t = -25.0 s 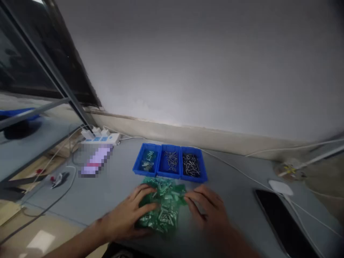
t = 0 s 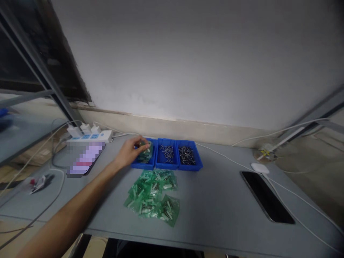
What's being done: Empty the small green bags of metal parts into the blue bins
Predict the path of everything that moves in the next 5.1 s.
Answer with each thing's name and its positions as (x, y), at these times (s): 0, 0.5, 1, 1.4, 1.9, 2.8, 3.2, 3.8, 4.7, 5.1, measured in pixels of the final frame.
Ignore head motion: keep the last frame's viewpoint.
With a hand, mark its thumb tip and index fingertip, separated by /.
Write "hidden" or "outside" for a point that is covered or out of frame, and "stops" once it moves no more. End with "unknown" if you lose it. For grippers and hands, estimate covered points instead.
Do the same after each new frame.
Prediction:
small green bag of metal parts: (170, 210) (170, 210) (170, 210) (170, 209) (168, 169) (168, 164) (168, 167) (146, 153) stops
left hand: (150, 146)/(148, 144) (150, 151)/(145, 157) (162, 169)/(163, 171) (165, 175)/(170, 174) (161, 166)/(169, 163) (159, 163)/(167, 158) (163, 167)/(165, 165) (144, 143)/(144, 139) (147, 155)/(152, 153) (147, 158)/(149, 152)

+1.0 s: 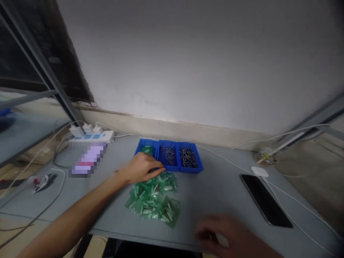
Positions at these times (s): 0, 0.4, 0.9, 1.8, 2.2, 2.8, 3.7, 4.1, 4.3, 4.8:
small green bag of metal parts: (170, 211) (170, 211) (169, 171) (169, 166) (170, 169) (147, 155) (148, 156) (147, 155) (147, 157) hidden
small green bag of metal parts: hidden hidden hidden hidden hidden (167, 183) (167, 183) (167, 183) (169, 179) (169, 173)
left hand: (163, 171)/(164, 173) (166, 177)/(171, 175) (162, 168)/(170, 165) (161, 165)/(168, 160) (164, 169)/(166, 167) (146, 144)/(145, 140) (149, 156)/(153, 155) (148, 159)/(150, 153) (151, 152)/(153, 147) (165, 174)/(172, 167)
right hand: (202, 227)/(190, 227) (185, 212)/(176, 211) (173, 162)/(176, 164) (181, 174)/(174, 166) (177, 169)/(175, 166) (167, 182)/(164, 178) (169, 179)/(165, 178) (172, 177)/(167, 176) (175, 173)/(171, 173) (179, 167)/(176, 166)

